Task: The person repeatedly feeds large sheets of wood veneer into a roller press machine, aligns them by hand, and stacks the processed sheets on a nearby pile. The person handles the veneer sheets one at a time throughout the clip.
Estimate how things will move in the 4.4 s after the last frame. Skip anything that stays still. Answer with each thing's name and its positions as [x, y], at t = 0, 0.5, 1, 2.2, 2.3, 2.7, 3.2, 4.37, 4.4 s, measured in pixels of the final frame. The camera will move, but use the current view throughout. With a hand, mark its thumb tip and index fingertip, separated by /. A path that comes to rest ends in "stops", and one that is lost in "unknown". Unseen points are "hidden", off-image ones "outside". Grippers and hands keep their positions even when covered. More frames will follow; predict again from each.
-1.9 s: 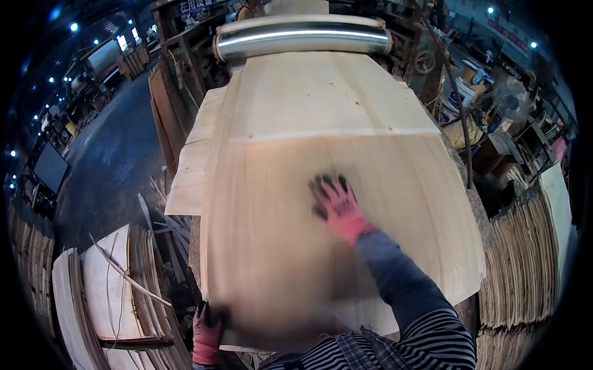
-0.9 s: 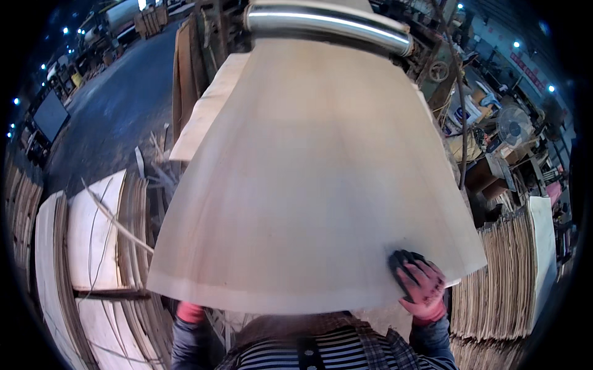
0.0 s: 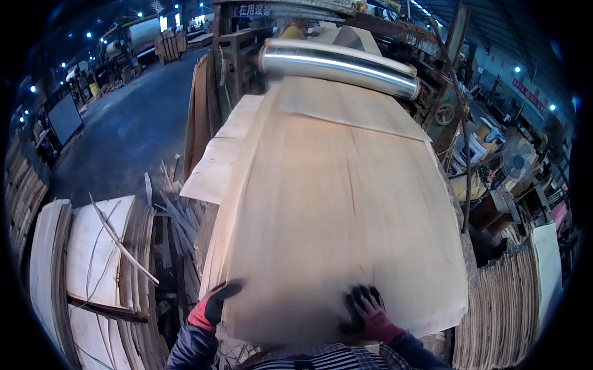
tan veneer sheet with thin crack: [343, 213] [340, 231] [353, 158] hidden hidden hidden hidden hidden hidden
smooth tan veneer sheet: hidden hidden [343, 279] [295, 262] [291, 250] [342, 150] [349, 108] hidden hidden
tan straight-grained veneer sheet: hidden hidden hidden hidden hidden [342, 270] [344, 216] [350, 141] [351, 136]
left hand: [233, 289]/[244, 285] [189, 285]/[206, 278] [202, 224]/[209, 221] [235, 369]/[227, 331] [213, 347]/[205, 316] [248, 320]/[225, 299] [233, 310]/[218, 291] [219, 306]/[210, 292] [217, 306]/[210, 292]
right hand: [348, 331]/[352, 299] [382, 359]/[385, 339] [371, 239]/[372, 215] [402, 346]/[418, 330] [391, 352]/[406, 333] [362, 230]/[362, 206] [342, 287]/[352, 261] [345, 206]/[349, 185] [343, 198]/[349, 177]

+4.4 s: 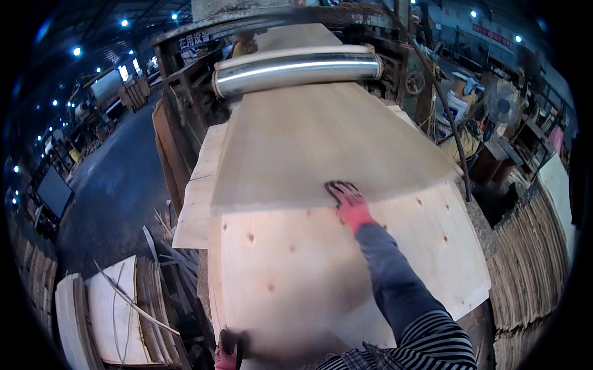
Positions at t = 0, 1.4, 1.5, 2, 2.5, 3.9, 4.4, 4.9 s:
narrow knotty veneer sheet: [310, 268] [304, 187] [301, 167] [306, 119] [306, 119] hidden hidden hidden
wide knotty veneer sheet: hidden [337, 299] [337, 299] [335, 240] [299, 297] [295, 157] hidden hidden
striped veneer sheet with knot cluster: hidden hidden hidden hidden hidden [311, 271] [307, 283] [283, 300]
left hand: [236, 344]/[226, 332] [231, 345]/[215, 332] [230, 346]/[215, 333] [234, 344]/[227, 333] outside/[223, 365] [251, 350]/[237, 332] [248, 349]/[241, 334] [227, 354]/[228, 336]
right hand: [331, 209]/[332, 186] [347, 253]/[344, 233] [342, 235]/[339, 215] [351, 323]/[348, 302] [405, 368]/[418, 350] [375, 354]/[384, 329] [388, 350]/[384, 335] [415, 362]/[427, 322]

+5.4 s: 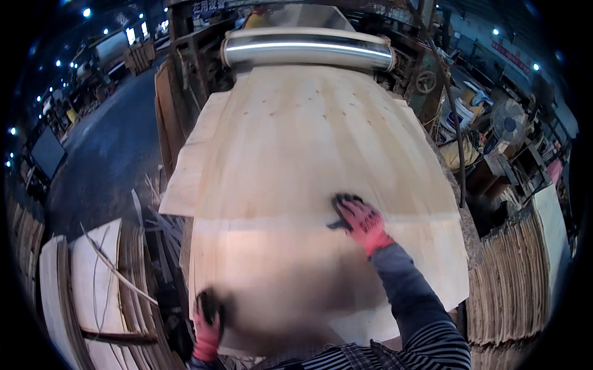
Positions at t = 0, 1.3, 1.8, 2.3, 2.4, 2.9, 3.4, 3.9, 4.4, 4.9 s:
cream veneer sheet: [324, 273] [220, 312] [302, 130] [246, 146] [246, 146] hidden hidden hidden hidden hidden
veneer sheet with reddish-brown mark: hidden hidden [312, 253] [298, 235] [307, 234] [301, 224] [294, 184] [311, 191] [316, 194] [332, 198]
thin veneer strip: hidden hidden hidden hidden hidden [148, 272] [200, 266] [187, 263] [182, 262] [182, 271]
left hand: [217, 313]/[200, 294] [165, 295]/[163, 277] [200, 309]/[186, 300] [184, 300]/[187, 286] [166, 288]/[177, 277] [118, 285]/[143, 275] [203, 297]/[188, 286] [192, 289]/[196, 288] [184, 282]/[184, 279] [177, 291]/[174, 285]
right hand: [344, 228]/[341, 205] [368, 361]/[373, 337] [324, 193]/[328, 172] [327, 333]/[326, 300] [335, 327]/[337, 297] [394, 309]/[395, 285] [375, 294]/[374, 268] [331, 318]/[336, 294] [432, 257]/[450, 250] [450, 245]/[461, 243]

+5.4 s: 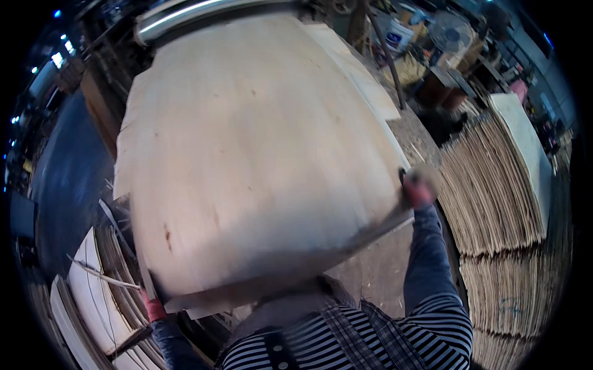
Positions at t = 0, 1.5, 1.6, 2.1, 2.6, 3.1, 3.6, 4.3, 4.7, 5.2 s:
veneer sheet with reddish-brown mark: [259, 148] [255, 133] stops
left hand: [148, 282]/[145, 275] [191, 270]/[165, 263] [193, 266]/[168, 258] unknown
right hand: [405, 179]/[418, 174] outside outside unknown

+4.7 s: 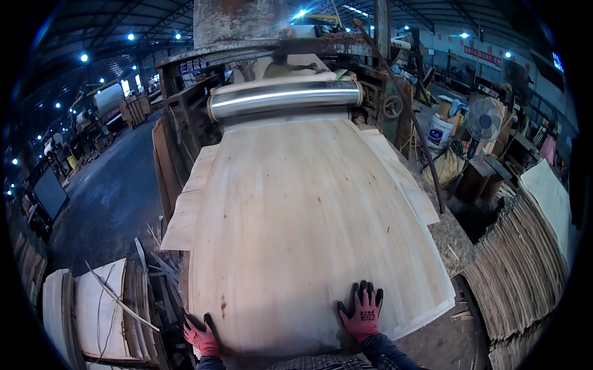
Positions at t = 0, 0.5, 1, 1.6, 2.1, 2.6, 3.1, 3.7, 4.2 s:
veneer sheet with reddish-brown mark: [304, 227] [304, 227] [304, 227] [304, 227] [304, 227] [304, 227] [304, 227] [290, 253] [304, 252]
small veneer scrap: hidden hidden hidden hidden hidden hidden hidden [169, 320] [148, 311]
right hand: [341, 311]/[358, 292] [342, 312]/[358, 292] [341, 312]/[359, 291] [341, 312]/[359, 292] [342, 312]/[359, 291] [342, 311]/[359, 291] [345, 307]/[361, 287] [295, 359]/[303, 331] [364, 348]/[351, 332]

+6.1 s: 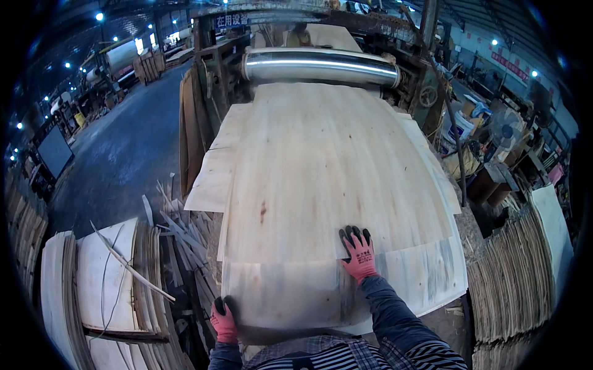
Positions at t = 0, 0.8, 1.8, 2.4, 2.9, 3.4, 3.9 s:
grey-streaked veneer sheet: [334, 287] [334, 287] [315, 220] [277, 252] [333, 139] [324, 112] hidden
pale veneer sheet with split: hidden hidden hidden hidden [333, 258] [323, 226] [298, 248]
left hand: [224, 303]/[214, 301] [226, 305]/[217, 300] [227, 304]/[226, 301] [179, 318]/[185, 307] [223, 303]/[206, 288] [214, 303]/[210, 292] [180, 290]/[183, 273]
right hand: [340, 261]/[345, 238] [342, 262]/[344, 239] [343, 314]/[342, 285] [390, 342]/[392, 330] [353, 203]/[356, 184] [343, 300]/[349, 272] [392, 327]/[406, 304]

